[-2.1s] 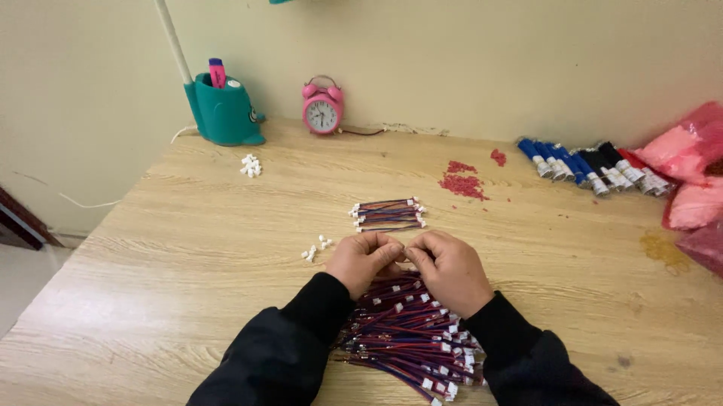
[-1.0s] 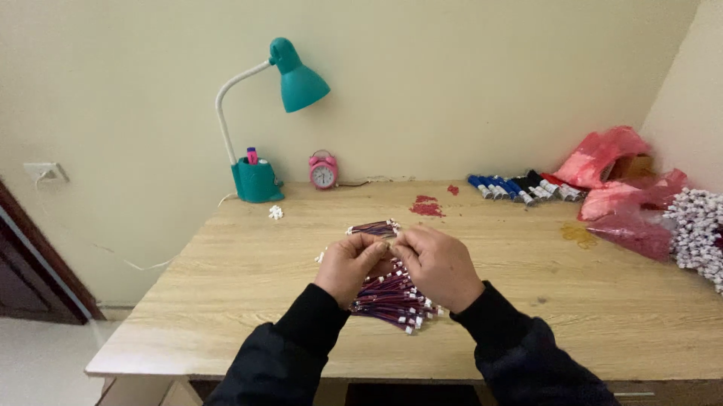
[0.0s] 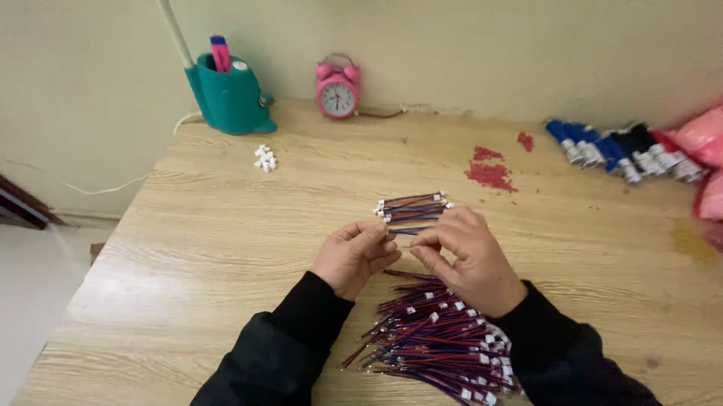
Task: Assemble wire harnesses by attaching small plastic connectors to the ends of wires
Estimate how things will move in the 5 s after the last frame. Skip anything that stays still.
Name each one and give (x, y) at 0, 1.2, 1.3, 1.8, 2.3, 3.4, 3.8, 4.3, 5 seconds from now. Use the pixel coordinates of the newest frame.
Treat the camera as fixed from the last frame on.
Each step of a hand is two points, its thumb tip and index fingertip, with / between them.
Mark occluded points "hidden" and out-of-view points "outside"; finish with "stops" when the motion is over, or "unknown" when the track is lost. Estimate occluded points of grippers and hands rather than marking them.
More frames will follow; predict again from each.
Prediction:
red and blue wire harness: (410, 232) (406, 234) (407, 234) (410, 233) (408, 233) (426, 263) stops
red and blue wire harness: hidden hidden hidden hidden hidden (433, 292) (448, 294) (436, 265) (414, 260)
left hand: (384, 226)/(383, 230) (383, 235)/(383, 228) (383, 235)/(383, 228) (387, 235)/(386, 227) (392, 235)/(390, 227) (413, 289)/(409, 287) (443, 300)/(445, 293) (395, 271)/(400, 270) (400, 259)/(398, 257)
right hand: (413, 248)/(413, 248) (408, 239)/(411, 243) (409, 240)/(414, 242) (410, 237)/(419, 242) (404, 242)/(413, 243) (456, 301)/(454, 297) (457, 299)/(448, 279) (480, 258)/(475, 241) (426, 261)/(423, 266)

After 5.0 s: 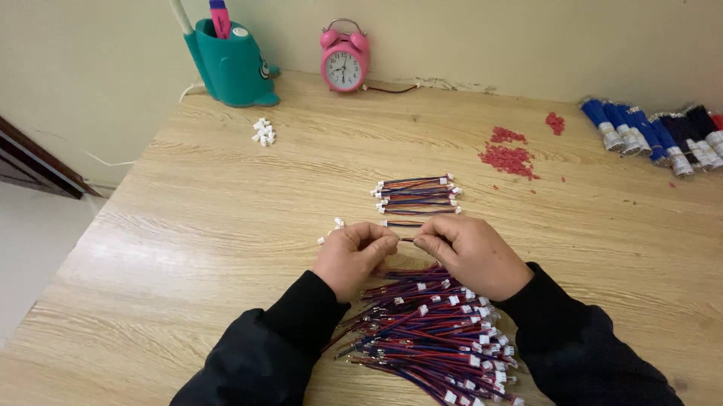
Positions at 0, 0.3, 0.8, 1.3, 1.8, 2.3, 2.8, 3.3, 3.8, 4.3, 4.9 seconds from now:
small white plastic connector: hidden hidden hidden hidden hidden (366, 217) (394, 239) stops
left hand: (395, 240)/(394, 239) (396, 242)/(398, 242) (394, 231)/(395, 234) (395, 243)/(398, 241) (336, 224)/(333, 212) (364, 223)/(362, 216) (391, 239)/(393, 231) (389, 242)/(389, 233) (390, 249)/(392, 235) stops

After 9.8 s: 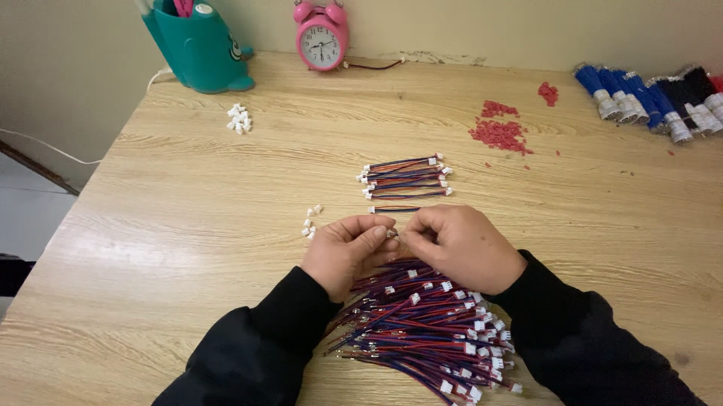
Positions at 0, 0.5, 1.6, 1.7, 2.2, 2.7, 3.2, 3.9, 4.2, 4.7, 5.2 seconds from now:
red and blue wire harness: (400, 235) (399, 230) (395, 222) (396, 221) (393, 223) (394, 219) (401, 203) (408, 210) (408, 210) (408, 210) (394, 205)
red and blue wire harness: hidden hidden hidden hidden hidden hidden hidden hidden (424, 257) (421, 248) (397, 222)
small white plastic connector: (391, 232) hidden (375, 223) (376, 223) (379, 224) hidden hidden (363, 198) stops
left hand: (383, 236)/(390, 229) (389, 233)/(395, 227) (376, 221)/(382, 217) (377, 222)/(383, 217) (380, 221)/(385, 217) (378, 221)/(383, 215) (376, 197)/(373, 179) (412, 265)/(418, 249) (408, 261)/(416, 243) (425, 268)/(431, 243) (393, 229)/(397, 223)
right hand: (405, 238)/(410, 243) (402, 237)/(406, 244) (401, 226)/(406, 229) (400, 226)/(405, 228) (396, 225)/(404, 231) (395, 226)/(402, 226) (432, 204)/(428, 197) (440, 251)/(446, 247) (443, 256)/(450, 255) (439, 237)/(440, 245) (414, 206)/(408, 202)

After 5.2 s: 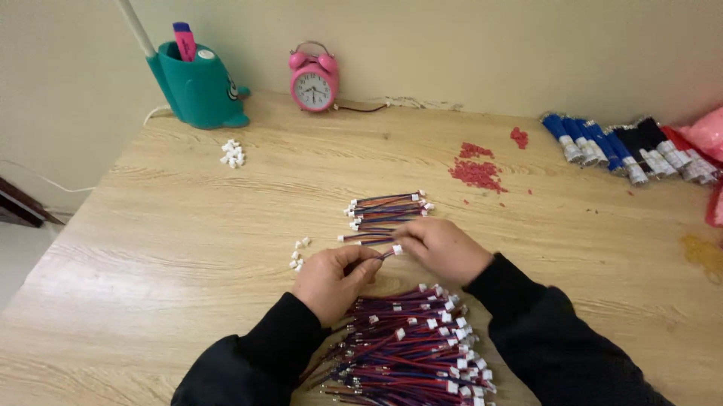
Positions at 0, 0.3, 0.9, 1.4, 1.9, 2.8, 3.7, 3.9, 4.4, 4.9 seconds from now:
red and blue wire harness: (378, 240) (379, 223) stops
left hand: (378, 264)/(382, 258) (371, 253)/(374, 247) (376, 260)/(381, 264) (364, 256)/(366, 256) (371, 258)/(372, 252) (369, 256)/(372, 257) (307, 244)/(301, 231) (307, 240)/(301, 237) (364, 263)/(362, 257) (374, 269)/(371, 265)
right hand: (398, 241)/(392, 237) (398, 214)/(394, 234) (406, 244)/(406, 255) (416, 233)/(411, 211) (392, 257)/(391, 263) (387, 257)/(380, 258) (387, 263)/(385, 266) stops

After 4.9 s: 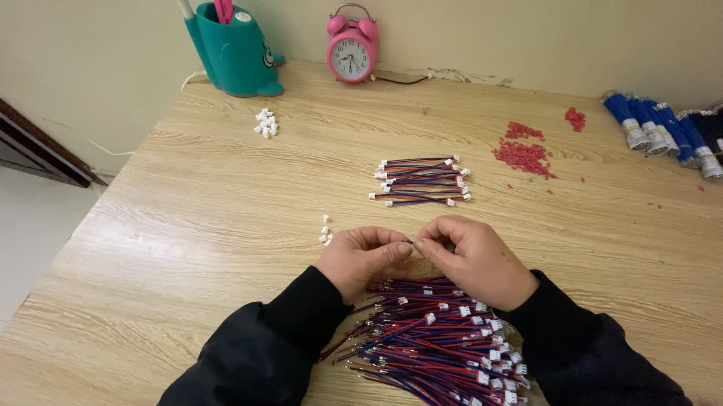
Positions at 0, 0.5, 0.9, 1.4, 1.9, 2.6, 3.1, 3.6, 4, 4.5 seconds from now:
left hand: (408, 248)/(404, 244) (408, 241)/(407, 238) (410, 241)/(407, 237) (405, 241)/(403, 233) (402, 238)/(403, 236) (401, 237)/(405, 234) (395, 235)/(400, 224) (400, 239)/(404, 226) (396, 239)/(403, 228) (400, 240)/(406, 232)

